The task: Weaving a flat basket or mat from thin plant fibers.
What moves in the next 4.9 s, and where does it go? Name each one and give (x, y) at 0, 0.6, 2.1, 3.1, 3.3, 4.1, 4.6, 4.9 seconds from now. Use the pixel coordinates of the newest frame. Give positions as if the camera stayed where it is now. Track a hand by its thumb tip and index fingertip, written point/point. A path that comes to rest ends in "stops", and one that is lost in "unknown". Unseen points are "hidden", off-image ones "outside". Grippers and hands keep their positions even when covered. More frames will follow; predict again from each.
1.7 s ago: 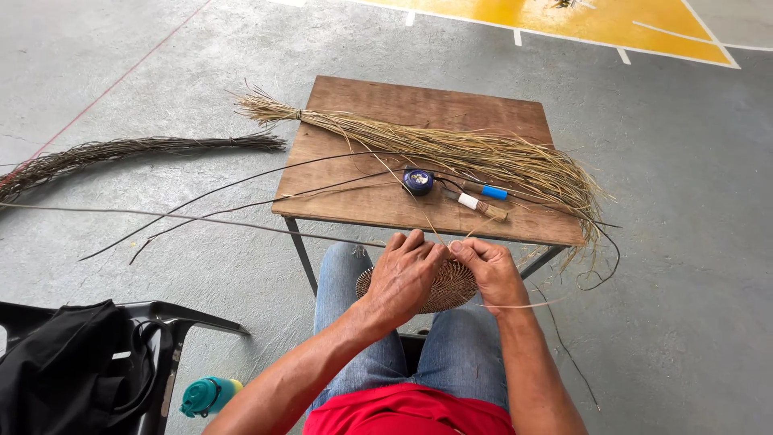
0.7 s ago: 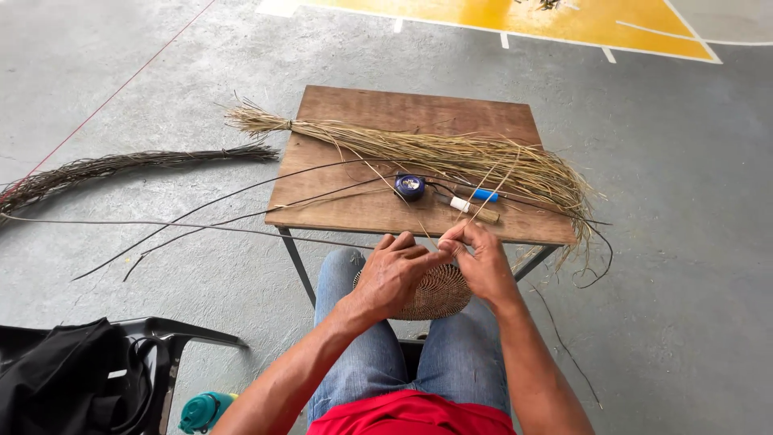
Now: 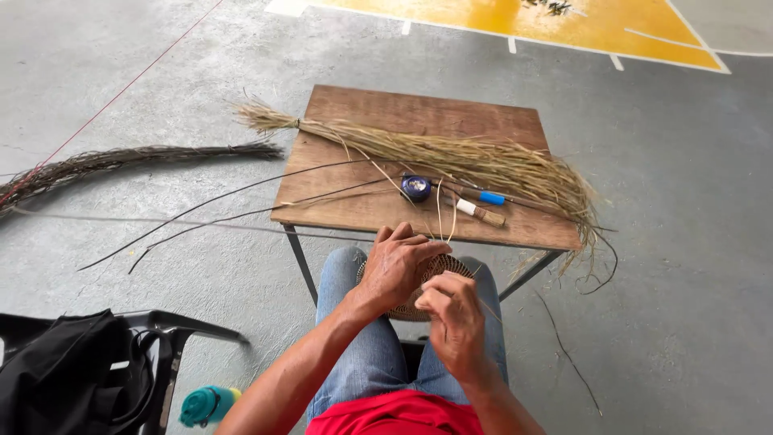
pale weaving fiber strand: (452, 230) (401, 263) (469, 285) (467, 249) (467, 258) (470, 305) (471, 299) (459, 269)
left hand: (434, 263)/(446, 245) (427, 279)/(441, 263) (430, 276)/(432, 268) (430, 279)/(435, 267) (423, 282)/(447, 261) (429, 285)/(447, 258) (428, 282)/(444, 260) (425, 272)/(424, 264)
right hand: (433, 287)/(431, 284) (425, 247)/(423, 232) (440, 260)/(447, 234) (454, 258)/(455, 258) (447, 252)/(444, 254) (420, 303)/(425, 291) (441, 346)/(446, 337) (460, 290)/(463, 275)

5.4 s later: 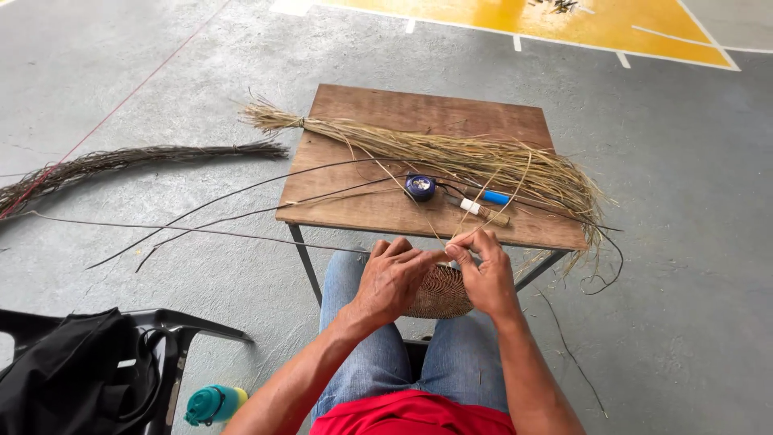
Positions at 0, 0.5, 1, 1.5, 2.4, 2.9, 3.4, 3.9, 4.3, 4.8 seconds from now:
oval woven mat: (423, 290) (423, 285) (423, 283) (427, 291) (422, 290) (421, 292) (421, 293) (423, 291) (426, 281) (424, 271)
pale weaving fiber strand: (477, 217) (458, 218) (456, 214) (426, 327) (467, 291) (469, 291) (472, 289) (473, 273) (474, 222) (467, 199)
left hand: (430, 273)/(443, 257) (435, 266)/(451, 249) (434, 264)/(451, 245) (432, 281)/(448, 259) (428, 275)/(440, 256) (428, 276)/(436, 263) (428, 280)/(437, 266) (430, 283)/(439, 268) (435, 239)/(444, 233) (430, 218)/(434, 211)
right hand: (449, 248)/(454, 247) (446, 266)/(452, 258) (432, 281)/(439, 267) (420, 300)/(424, 290) (453, 253)/(451, 250) (445, 260)/(447, 253) (443, 267)/(445, 250) (446, 264)/(453, 228) (482, 250)/(479, 239) (472, 240)/(470, 231)

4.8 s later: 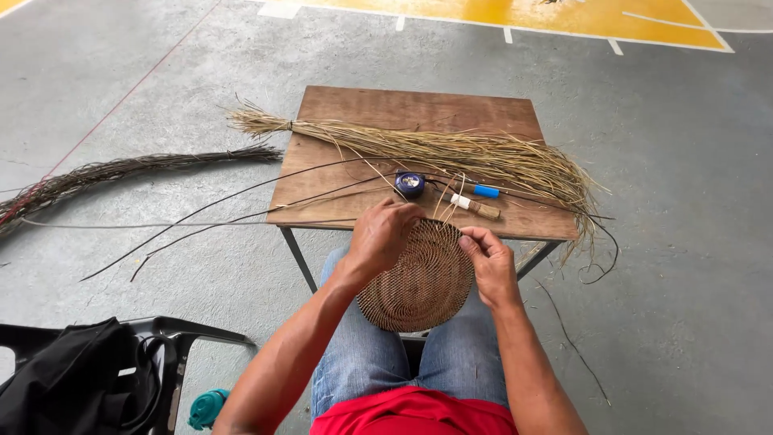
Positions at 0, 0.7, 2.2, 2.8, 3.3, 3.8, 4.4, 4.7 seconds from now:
oval woven mat: (414, 275) (415, 307) (429, 302) (424, 312) (419, 305) (416, 298) stops
pale weaving fiber strand: (454, 202) (451, 214) (463, 230) (464, 313) (479, 289) (478, 269) (473, 258) (500, 274)
left hand: (417, 222)/(421, 215) (416, 237)/(422, 233) (439, 253)/(445, 235) (427, 316)/(429, 306) (437, 298)/(439, 290) (429, 289)/(455, 271) (431, 281)/(447, 266) (435, 287)/(449, 271)
right hand: (462, 242)/(460, 233) (463, 262)/(460, 254) (474, 230)/(465, 231) (450, 319)/(452, 312) (461, 297)/(465, 289) (456, 261)/(456, 258) (452, 306)/(457, 289) (456, 286)/(452, 283)

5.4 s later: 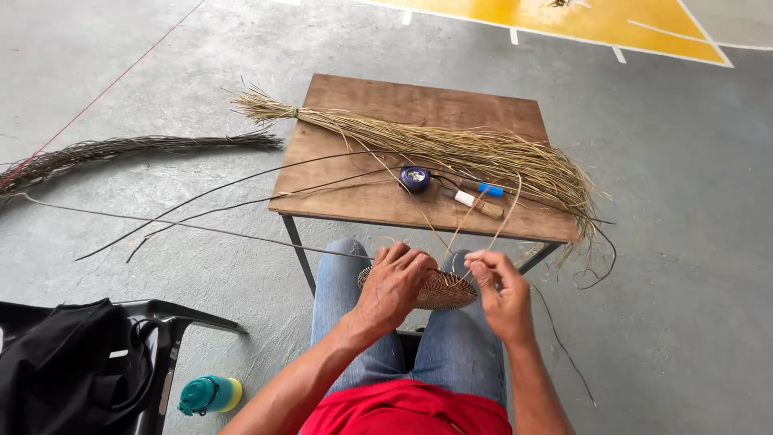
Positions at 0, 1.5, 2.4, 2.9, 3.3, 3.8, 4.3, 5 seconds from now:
oval woven mat: (418, 288) (422, 279) (418, 276) (418, 277) (417, 276) (420, 277) (420, 269) (406, 273)
pale weaving fiber strand: (498, 230) (468, 208) (457, 204) (455, 206) (453, 205) (463, 225) (414, 307) (379, 321)
left hand: (431, 277)/(432, 266) (445, 257)/(461, 245) (446, 244)/(455, 234) (444, 241)/(454, 232) (445, 240)/(453, 229) (442, 239)/(442, 235) (434, 221)/(432, 222) (389, 237)/(390, 233)
right hand: (477, 262)/(470, 253) (465, 223)/(467, 222) (458, 260)/(464, 257) (449, 268)/(454, 263) (448, 250)/(451, 243) (439, 261)/(440, 250) (344, 414)/(343, 412) (446, 202)/(447, 193)

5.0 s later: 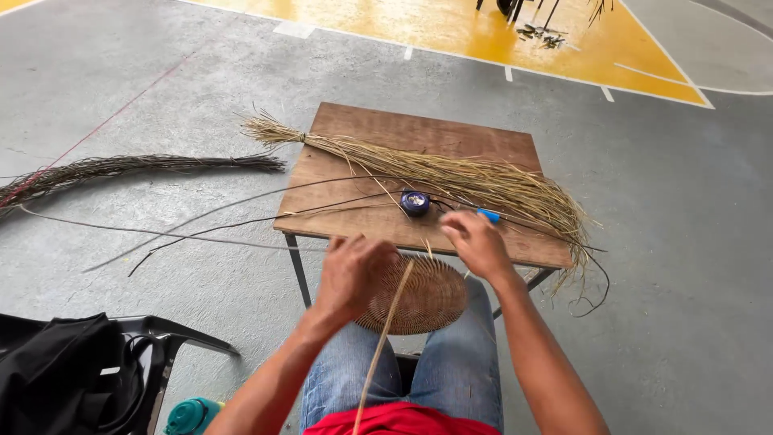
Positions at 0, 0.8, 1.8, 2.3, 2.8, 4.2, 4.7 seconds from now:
oval woven mat: (408, 292) (395, 348) (390, 347) (390, 347) (391, 346) (428, 271) (426, 270)
blue tape measure: (414, 203) (429, 196) (420, 368) (460, 419) (464, 416) (486, 406) (478, 402)
pale weaving fiber strand: (382, 338) (379, 208) (406, 200) (406, 200) (410, 194) (378, 130) (381, 127)
left hand: (393, 257)/(393, 253) (383, 256)/(386, 259) (405, 356)/(401, 361) (356, 288)/(352, 305) (360, 296)/(360, 299) (371, 238)/(377, 236) (369, 238)/(377, 235)
right hand: (447, 225)/(448, 216) (425, 201)/(436, 188) (409, 378)/(423, 345) (454, 423)/(444, 395) (458, 394)/(448, 402) (482, 391)/(470, 381) (475, 389)/(463, 382)

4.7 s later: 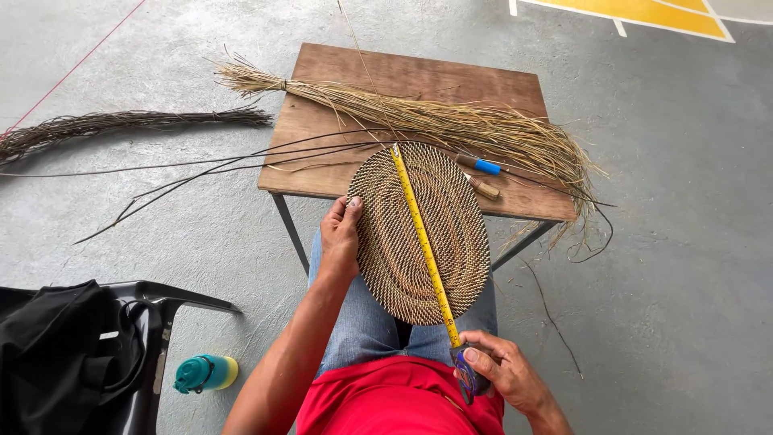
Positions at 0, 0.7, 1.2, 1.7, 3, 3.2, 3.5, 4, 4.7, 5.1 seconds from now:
oval woven mat: (418, 233) (400, 272) (404, 290) (404, 294) (385, 280) (381, 281) (380, 283) (378, 284) (400, 260) (412, 260)
blue tape measure: (472, 367) (586, 380) (565, 348) (563, 351) (527, 337) (505, 303) (459, 199) (420, 155) stops
pale weaving fiber strand: (366, 73) (439, 114) (444, 122) (436, 132) (406, 121) (404, 118) (409, 118) (408, 112) (418, 96) (459, 108)
left hand: (357, 200)/(365, 197) (361, 214)/(373, 218) (368, 231)/(383, 231) (365, 234)/(381, 234) (342, 232)/(358, 230) (337, 233)/(353, 233) (335, 235)/(353, 234) (335, 237)/(352, 235) (355, 210)/(368, 211) (375, 207)/(387, 204)
right hand: (468, 352)/(457, 344) (575, 375)/(552, 364) (551, 338)/(537, 343) (550, 341)/(537, 350) (519, 321)/(509, 322) (493, 296)/(485, 280) (448, 198)/(456, 179) (397, 169)/(413, 138) (460, 187)/(450, 186) (485, 229)/(472, 219)

